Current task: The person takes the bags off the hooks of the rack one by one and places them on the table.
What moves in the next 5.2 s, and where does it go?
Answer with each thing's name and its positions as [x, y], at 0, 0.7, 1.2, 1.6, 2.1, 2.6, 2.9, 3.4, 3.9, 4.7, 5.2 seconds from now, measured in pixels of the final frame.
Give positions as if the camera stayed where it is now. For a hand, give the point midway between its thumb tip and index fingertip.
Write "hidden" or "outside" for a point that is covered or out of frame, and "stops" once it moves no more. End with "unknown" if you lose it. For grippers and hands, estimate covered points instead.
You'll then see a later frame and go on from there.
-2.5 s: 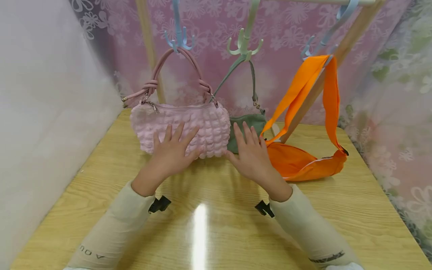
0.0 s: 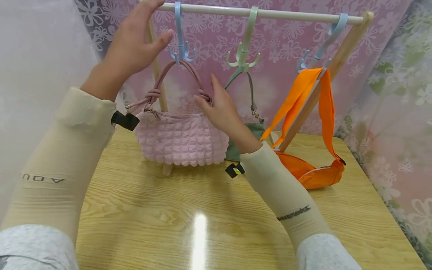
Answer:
pink quilted handbag: [182, 139] [182, 139] [182, 139] [182, 139] [182, 138] [185, 138] [187, 137] [187, 136] [187, 133] [188, 131] [193, 138]
left hand: [172, 16] [180, 4] [186, 10] stops
right hand: [208, 85] [202, 79] [200, 83] [202, 85] [203, 86] [205, 79] [206, 76] [205, 72] [204, 65] [205, 59] [209, 63]

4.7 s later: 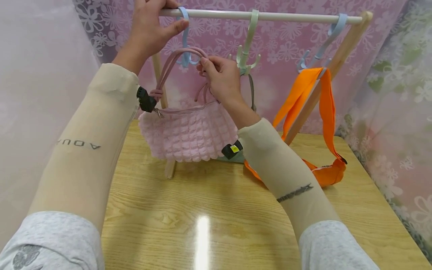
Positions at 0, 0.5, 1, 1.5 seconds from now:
pink quilted handbag: [188, 133] [194, 140] [198, 149] [199, 153]
left hand: [188, 16] [186, 15] [187, 14] [177, 5]
right hand: [204, 62] [208, 66] [213, 75] [215, 84]

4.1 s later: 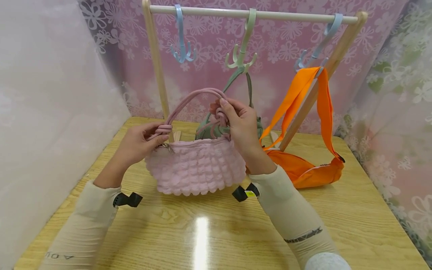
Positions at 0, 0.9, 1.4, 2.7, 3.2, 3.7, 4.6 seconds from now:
pink quilted handbag: [196, 167] [181, 171] [169, 177] [161, 184] [160, 185] [156, 188] [152, 190]
left hand: [174, 131] [154, 130] [139, 132] [142, 137] [145, 138] [144, 142] [140, 152]
right hand: [221, 101] [211, 120] [197, 130] [187, 146] [188, 147] [186, 151] [183, 152]

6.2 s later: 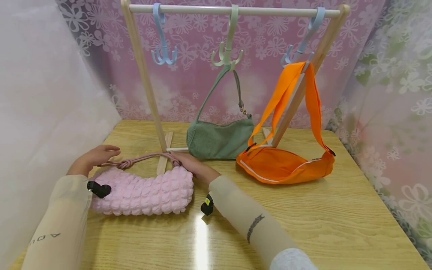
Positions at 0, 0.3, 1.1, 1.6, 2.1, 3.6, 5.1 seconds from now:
left hand: [126, 149] [129, 148] [149, 141] [158, 131] [169, 124] [221, 67] [246, 6]
right hand: [175, 155] [175, 154] [181, 150] [189, 140] [199, 132] [234, 98] [240, 74]

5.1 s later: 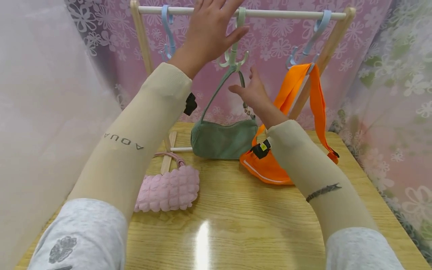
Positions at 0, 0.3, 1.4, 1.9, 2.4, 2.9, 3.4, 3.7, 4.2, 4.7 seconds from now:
green shoulder bag: [223, 140] [223, 140] [223, 141] [221, 142] [219, 140] [220, 138] [222, 134] [223, 132] [227, 135] [232, 143]
left hand: [253, 9] [255, 12] [252, 15] [252, 15] [254, 15] [254, 15] [253, 15] [253, 15] [252, 15] [252, 19]
right hand: [245, 75] [240, 80] [246, 93] [249, 87] [250, 75] [251, 68] [253, 61] [254, 55] [259, 52] [266, 56]

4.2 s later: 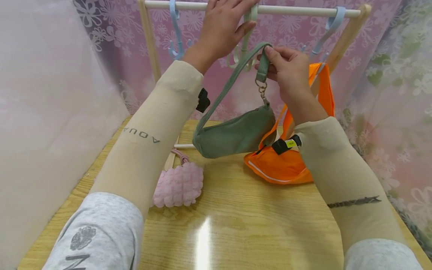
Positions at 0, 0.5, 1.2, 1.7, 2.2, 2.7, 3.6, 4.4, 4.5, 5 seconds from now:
green shoulder bag: [235, 134] [240, 140] [240, 145] [239, 146] [240, 145] [238, 143] [221, 160] [235, 171] [237, 177] [232, 195]
left hand: [261, 11] [261, 15] [240, 76] [231, 120] [226, 149] [219, 128] [200, 107] [216, 128] [218, 134] [216, 152]
right hand: [268, 49] [274, 53] [273, 66] [270, 73] [270, 75] [276, 70] [279, 70] [297, 76] [300, 82] [293, 102]

